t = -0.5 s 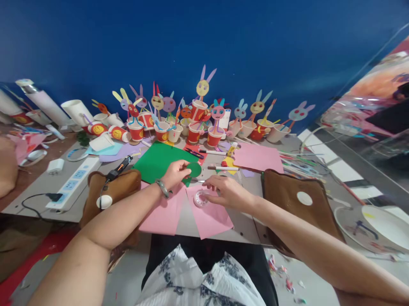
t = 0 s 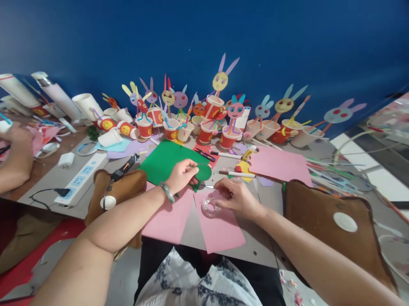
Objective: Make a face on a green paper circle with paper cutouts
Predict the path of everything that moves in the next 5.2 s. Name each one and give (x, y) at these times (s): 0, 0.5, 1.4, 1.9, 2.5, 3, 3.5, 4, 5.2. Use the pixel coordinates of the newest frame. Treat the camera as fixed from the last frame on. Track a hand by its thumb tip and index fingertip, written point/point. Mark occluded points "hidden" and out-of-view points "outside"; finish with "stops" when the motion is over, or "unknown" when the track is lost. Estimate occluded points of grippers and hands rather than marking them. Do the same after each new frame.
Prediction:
green paper circle: (203, 172) (207, 183) (206, 190) (204, 213) stops
left hand: (199, 169)/(198, 169) (205, 174)/(201, 177) (207, 181)/(200, 180) (205, 206)/(203, 207) (200, 204)/(199, 206) (206, 206)/(201, 205) (195, 180)/(197, 174) (200, 180)/(201, 168) (192, 180)/(197, 167)
right hand: (210, 200)/(216, 190) (215, 222)/(208, 198) (212, 215)/(207, 200) (214, 214)/(208, 201) (220, 214)/(213, 199) (212, 222)/(211, 199) (210, 225)/(212, 223) (210, 224)/(214, 222) (207, 209)/(208, 196)

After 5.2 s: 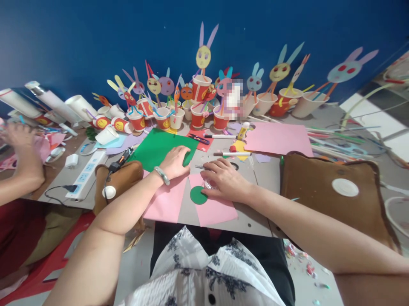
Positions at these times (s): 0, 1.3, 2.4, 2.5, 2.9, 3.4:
green paper sheet: (161, 149) (161, 145) (165, 143) (166, 140) (165, 140) (165, 149)
large folded pink paper: (166, 201) (166, 201) (166, 194) (166, 192) (167, 192) (170, 196)
left hand: (187, 166)/(191, 152) (186, 160)/(182, 157) (175, 160)/(171, 162) (173, 160)/(168, 162) (169, 157)/(166, 163) (191, 162)/(189, 154)

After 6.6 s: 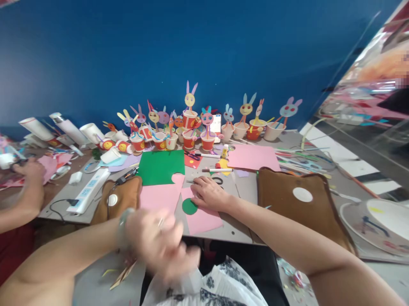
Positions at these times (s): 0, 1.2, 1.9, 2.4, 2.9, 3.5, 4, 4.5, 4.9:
green paper sheet: (160, 167) (152, 162) (145, 161) stops
red paper scrap: (192, 160) (192, 160) (185, 159) (189, 159) (181, 156) (184, 157) (191, 150) (196, 143) (202, 131)
small yellow paper circle: (192, 162) (192, 162) hidden hidden hidden hidden (178, 168) hidden hidden
left hand: (180, 206)/(189, 201) (183, 168)/(185, 163) (170, 166)/(171, 161) (187, 162)/(187, 159) (186, 160)/(182, 165) (179, 161)/(176, 165) (178, 164)/(178, 167) stops
right hand: (191, 199)/(193, 192) (195, 164)/(195, 164) (193, 162)/(194, 165) (191, 157)/(194, 158) (183, 162)/(186, 159) (189, 165)/(190, 163) (199, 153)/(198, 155) (205, 147)/(205, 148) (211, 136)/(212, 136)

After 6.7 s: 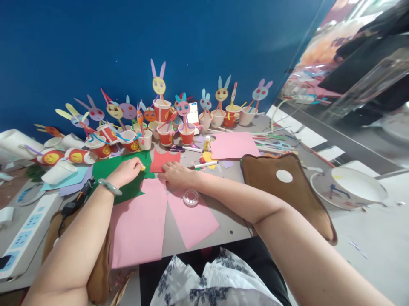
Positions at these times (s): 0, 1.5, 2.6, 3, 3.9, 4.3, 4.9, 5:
green paper sheet: (117, 170) (106, 173) (101, 173) (108, 183) (110, 171) (110, 167) (107, 162) (107, 160)
large folded pink paper: (138, 223) (138, 223) (138, 223) (128, 221) (133, 221) (127, 222) (120, 222) (117, 223)
red paper scrap: (164, 160) (164, 160) (164, 160) (164, 160) (163, 163) (164, 159) (169, 147) (170, 144)
small yellow paper circle: (143, 168) (138, 168) hidden hidden hidden (128, 181) (115, 183) (113, 184)
left hand: (142, 165)/(140, 170) (139, 163)/(136, 169) (102, 148)/(100, 153) (132, 159)/(131, 164) (133, 182)/(126, 185) (131, 179)/(124, 183) (124, 182)/(112, 185) (122, 183)/(109, 186)
right hand: (165, 180)/(162, 179) (157, 191)/(155, 191) (160, 188)/(159, 189) (154, 202)/(144, 192) (167, 174)/(167, 173) (168, 168)/(167, 169) (171, 151)/(170, 147) (172, 149)/(172, 144)

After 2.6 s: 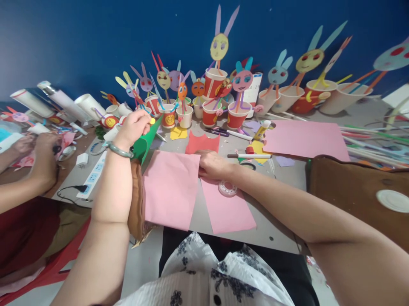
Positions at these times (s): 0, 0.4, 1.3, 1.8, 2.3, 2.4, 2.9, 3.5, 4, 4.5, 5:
green paper sheet: (146, 142) (152, 152) (153, 141) (154, 138) (152, 132) (153, 130) (150, 128) (152, 129) (152, 129) (151, 131) (151, 145)
large folded pink paper: (171, 188) (167, 191) (169, 192) (164, 191) (159, 189) (157, 189) (155, 190) (156, 190) (156, 192) (153, 198) (169, 198)
red paper scrap: (202, 143) (202, 143) (202, 145) (204, 141) (214, 127) (215, 125) (222, 114) (199, 136) (200, 148) stops
small yellow paper circle: hidden hidden hidden (169, 154) (158, 154) (156, 154) (150, 155) (151, 154) (151, 154) (152, 152) (174, 158)
purple paper strip: hidden hidden hidden hidden hidden hidden (162, 156) (162, 156) (162, 156) (200, 147) (258, 132)
left hand: (150, 119)/(148, 123) (176, 133)/(173, 139) (172, 157)/(166, 158) (171, 153)/(165, 156) (166, 154)/(155, 155) (164, 155)/(153, 155) (158, 153)/(148, 155) (159, 152)/(149, 153) (157, 152)/(149, 153) (158, 153)/(151, 153) (179, 160)/(174, 158)
right hand: (195, 168)/(194, 169) (188, 181)/(180, 169) (204, 157)/(204, 155) (207, 151)/(205, 152) (215, 133)/(215, 128) (216, 130)/(218, 125) (221, 118)/(229, 116) (206, 146)/(202, 143) (177, 167)/(173, 158) (170, 157)/(171, 154) (267, 136)/(271, 145)

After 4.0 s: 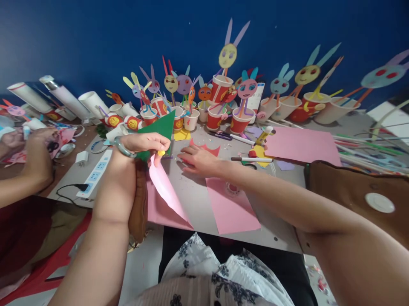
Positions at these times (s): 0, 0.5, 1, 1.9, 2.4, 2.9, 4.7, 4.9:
green paper sheet: (158, 129) (158, 131) (156, 145) stops
large folded pink paper: (166, 191) (164, 197) (175, 198) stops
red paper scrap: (207, 150) (207, 150) (207, 150) (255, 154) (215, 157) (214, 161) stops
small yellow paper circle: (161, 153) (161, 152) (180, 159) (196, 166) (203, 161) (202, 167) (204, 164) (204, 163)
wide pink paper sheet: (302, 145) (302, 145) (302, 145) (302, 145) (302, 145) (310, 144) (295, 133) (304, 131)
purple paper strip: (167, 157) (207, 149) (266, 137) (283, 165) (292, 180) stops
left hand: (167, 152)/(158, 152) (167, 153)/(160, 152) (186, 161)/(181, 159) (199, 165)/(193, 167) (206, 158)/(204, 162) (203, 164)/(200, 166) (206, 162)/(202, 164) (206, 162)/(201, 165)
right hand: (182, 168)/(178, 159) (175, 158)/(176, 155) (273, 141)/(276, 150) (262, 167)/(261, 168) (214, 168)/(217, 169) (260, 147)/(268, 145) (301, 139)/(298, 144) (316, 135)/(311, 139)

